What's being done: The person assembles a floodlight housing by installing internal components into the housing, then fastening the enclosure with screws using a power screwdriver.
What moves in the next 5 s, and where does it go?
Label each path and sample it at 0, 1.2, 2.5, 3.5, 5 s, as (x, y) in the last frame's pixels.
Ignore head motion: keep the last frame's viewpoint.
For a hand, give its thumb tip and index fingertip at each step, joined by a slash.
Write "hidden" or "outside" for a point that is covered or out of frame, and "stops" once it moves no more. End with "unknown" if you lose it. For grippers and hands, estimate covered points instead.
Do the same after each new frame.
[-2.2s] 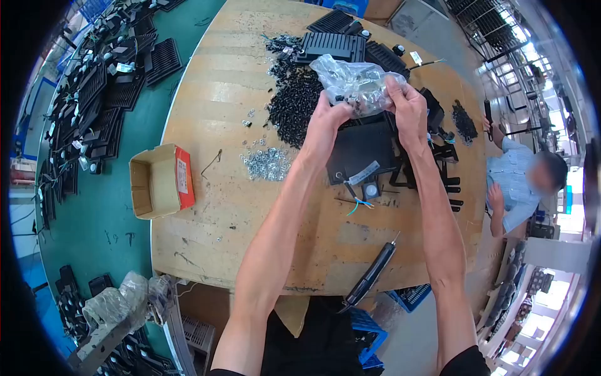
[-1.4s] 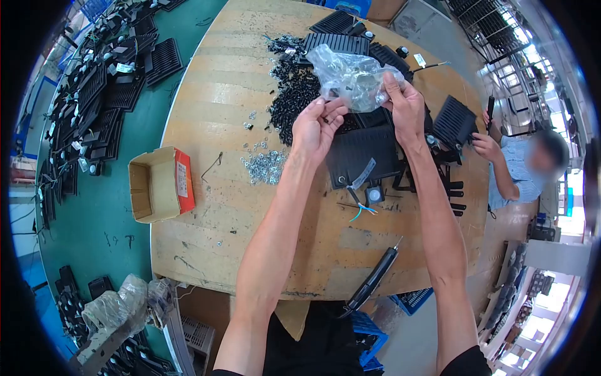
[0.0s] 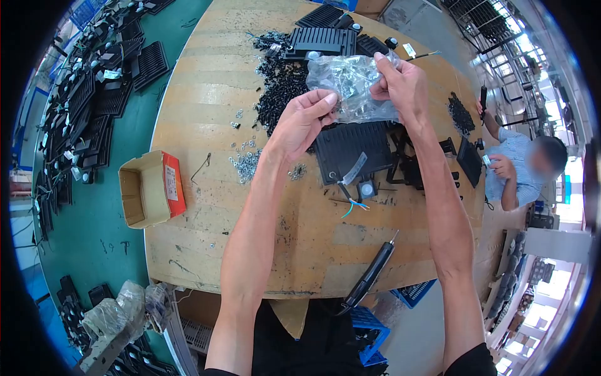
clear plastic bag: (349, 86) (342, 79) (350, 81) (375, 84) (346, 131)
left hand: (333, 96)/(339, 96) (341, 106)/(341, 101) (324, 107)/(328, 90) (337, 99)/(338, 93) (352, 155)/(352, 146)
right hand: (379, 54)/(377, 76) (366, 73)/(369, 78) (378, 86)/(382, 85) (410, 91)/(404, 88) (383, 148)/(389, 135)

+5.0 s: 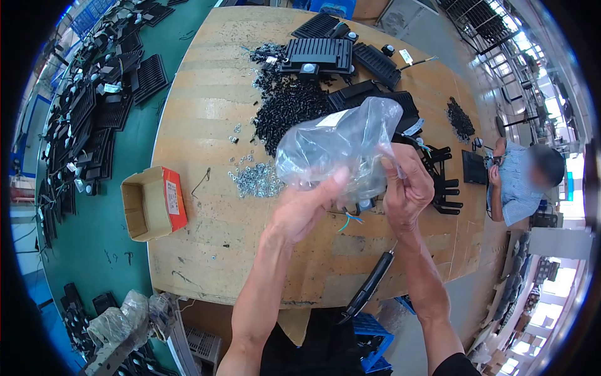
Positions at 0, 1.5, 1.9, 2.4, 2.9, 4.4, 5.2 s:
clear plastic bag: (338, 149) (320, 160) (326, 167) (324, 157) (312, 159) (324, 134) (340, 117)
left hand: (344, 174)/(345, 163) (337, 172)/(328, 164) (327, 181)/(324, 160) (322, 171)/(320, 149) (333, 174)/(325, 158) (334, 184)/(342, 171) (313, 151)/(297, 133)
right hand: (376, 164)/(382, 151) (366, 179)/(363, 169) (363, 177)/(367, 162) (360, 172)/(362, 160) (356, 178)/(349, 167) (368, 103)/(364, 118) (375, 111)/(382, 109)

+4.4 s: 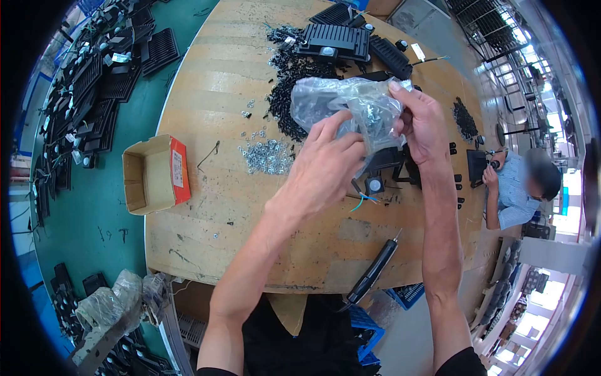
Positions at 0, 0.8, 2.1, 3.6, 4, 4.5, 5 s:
clear plastic bag: (349, 109) (368, 94) (420, 110) (372, 92) (354, 99) (348, 99) (413, 75)
left hand: (355, 159)/(365, 146) (333, 128)/(317, 109) (348, 94)/(358, 86) (324, 77)/(323, 58) (314, 70)/(315, 70) (296, 66)/(292, 67) (315, 92)/(322, 92)
right hand: (394, 85)/(388, 99) (403, 91)/(407, 91) (476, 135)/(447, 108) (417, 103)/(412, 92) (381, 122)/(377, 110) (383, 132)/(378, 117) (442, 128)/(422, 114)

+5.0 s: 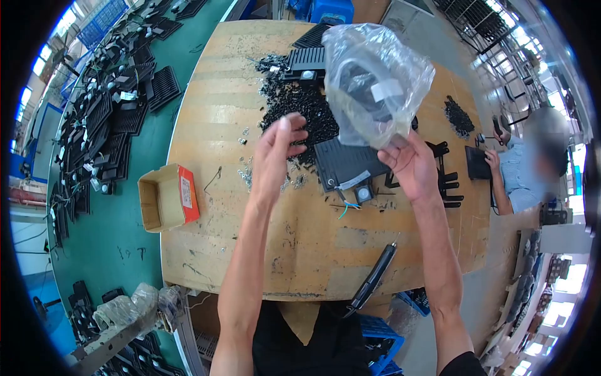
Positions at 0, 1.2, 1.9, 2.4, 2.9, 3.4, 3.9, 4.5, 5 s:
clear plastic bag: (376, 85) (367, 190) (355, 258) (366, 307) (379, 338) (381, 319) (384, 317) (398, 365) (382, 338)
left hand: (284, 118)/(296, 116) (349, 257)/(347, 230) (334, 314)/(345, 303) (364, 346)/(366, 338) (369, 341)/(371, 336) (340, 335)/(341, 328) (343, 337)/(346, 328) (363, 344)/(368, 338) (364, 342)/(366, 332)
right hand: (411, 129)/(391, 119) (432, 225)/(418, 214) (419, 327)/(414, 312) (415, 346)/(417, 335) (396, 331)/(386, 331) (383, 318)/(379, 315) (383, 318)/(378, 316) (381, 361)/(378, 359) (385, 353)/(382, 346)

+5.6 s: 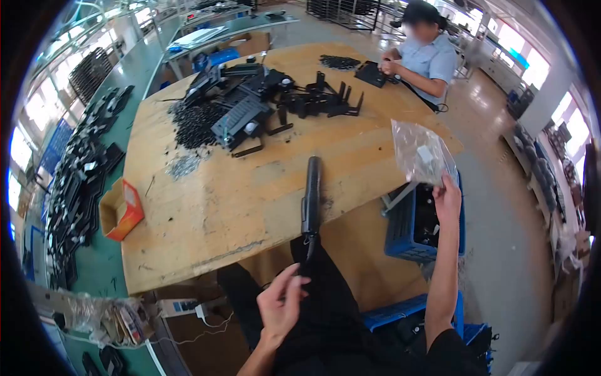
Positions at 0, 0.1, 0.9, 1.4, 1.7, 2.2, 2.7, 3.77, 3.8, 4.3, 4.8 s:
clear plastic bag: (422, 153) (426, 141) (305, 14) hidden hidden hidden hidden hidden hidden hidden hidden
black power screwdriver: (312, 196) (312, 196) (312, 196) (316, 194) (339, 188) (340, 188) (339, 190) (314, 167) (315, 167) (308, 181) (293, 163)
black ribbed floodlight housing: (238, 122) (238, 122) (238, 122) (243, 118) (246, 110) (229, 84) (254, 205) (252, 199) (252, 199) (252, 199) (246, 194)
black U-shaped bracket: (259, 143) (259, 143) (259, 143) (259, 143) (259, 143) (259, 143) (259, 143) (204, 97) (198, 101) (198, 190) (218, 198)
left hand: (296, 280)/(296, 266) (274, 280)/(275, 268) (218, 141)/(214, 129) (232, 139)/(233, 122) (236, 122)/(230, 118) (223, 42)/(220, 52) (286, 222)/(280, 217) (204, 109)/(198, 115) (196, 110)/(189, 115) (198, 208)/(208, 208) (229, 216)/(224, 216)
right hand: (444, 171)/(438, 171) (450, 161)/(442, 161) (298, 206)/(323, 175) (313, 203)/(326, 179) (351, 194)/(337, 193) (348, 195)/(339, 193) (344, 199)/(337, 194) (307, 188)/(312, 166) (307, 189)/(311, 166) (299, 197)/(301, 185) (286, 175)/(287, 164)

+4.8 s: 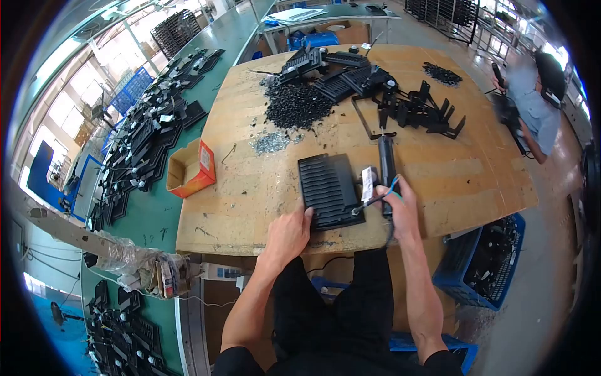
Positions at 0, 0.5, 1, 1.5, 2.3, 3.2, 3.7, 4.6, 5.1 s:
black power screwdriver: (387, 175) (411, 241) (407, 237) (412, 250) (341, 308) (354, 266) (364, 271) (383, 284) (377, 280)
black ribbed floodlight housing: (331, 192) (342, 192) (342, 192) (342, 192) (342, 192) (342, 192) (342, 192) (342, 192) (348, 194)
black U-shaped bracket: (301, 188) (314, 194) (314, 194) (314, 194) (314, 194) (314, 194) (314, 194) (314, 194) (318, 200)
small black screw: hidden hidden hidden (317, 131) (299, 264) (330, 212) (341, 218) (365, 225) (358, 226)
left hand: (309, 211)/(302, 208) (259, 162)/(260, 158) (312, 135)/(314, 133) (314, 137)/(318, 133) (295, 259)/(298, 261) (246, 163)/(247, 158) (251, 164)/(256, 160) (309, 155)/(309, 152) (326, 152)/(325, 150)
right hand: (379, 188)/(382, 175) (404, 269)/(417, 234) (398, 263)/(413, 233) (400, 277)/(417, 247) (346, 337)/(353, 297) (349, 296)/(362, 257) (358, 302)/(372, 264) (376, 314)/(390, 281) (372, 311)/(379, 281)

